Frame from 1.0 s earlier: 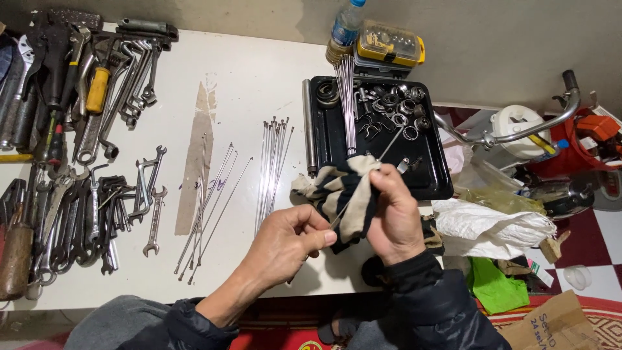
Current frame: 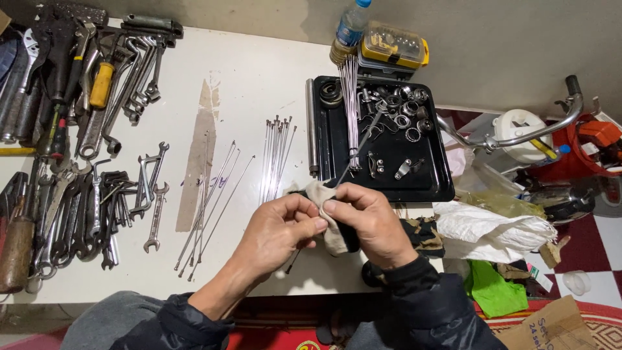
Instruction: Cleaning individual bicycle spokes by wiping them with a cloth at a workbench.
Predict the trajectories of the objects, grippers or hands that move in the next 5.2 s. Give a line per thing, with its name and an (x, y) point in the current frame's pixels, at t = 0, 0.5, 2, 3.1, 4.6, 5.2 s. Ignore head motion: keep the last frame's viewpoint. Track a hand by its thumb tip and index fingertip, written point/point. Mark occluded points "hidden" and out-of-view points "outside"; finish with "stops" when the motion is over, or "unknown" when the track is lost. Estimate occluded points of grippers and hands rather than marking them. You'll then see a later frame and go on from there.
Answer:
black and beige striped cloth: (332, 219) (365, 196) (369, 193) (363, 211) (342, 234) (334, 219)
thin steel bicycle spoke: (334, 192) (348, 222) (357, 193) (353, 196) (292, 146) (368, 166)
left hand: (325, 222)/(322, 217) (332, 244)/(337, 241) (306, 232)/(313, 241) (287, 228)/(296, 233) (299, 194)/(295, 170) (326, 219)/(337, 213)
right hand: (326, 205)/(328, 204) (405, 158)/(401, 162) (416, 152)/(410, 148) (406, 175)/(401, 172) (352, 212)/(344, 211) (347, 193)/(344, 194)

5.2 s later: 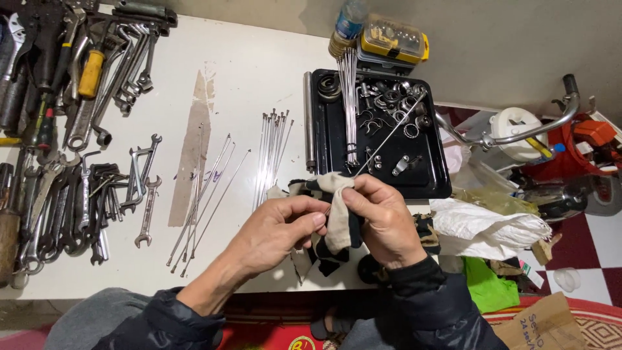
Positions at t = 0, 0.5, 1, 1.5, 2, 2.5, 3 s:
black and beige striped cloth: (330, 216) (323, 218) (382, 186) (350, 202) (353, 194) (363, 187) (337, 220)
thin steel bicycle spoke: (366, 162) (364, 145) (378, 198) (372, 170) (369, 175) (368, 207) (361, 158)
left hand: (323, 216)/(334, 210) (321, 210)/(328, 206) (332, 253)/(328, 254) (323, 237)/(330, 241) (324, 235)/(320, 228) (320, 270)/(322, 278) (321, 235)/(315, 238)
right hand: (344, 190)/(341, 190) (326, 189)/(317, 187) (434, 151)/(429, 140) (373, 174)/(370, 176) (376, 166)/(372, 171) (414, 153)/(409, 158) (331, 207)/(339, 213)

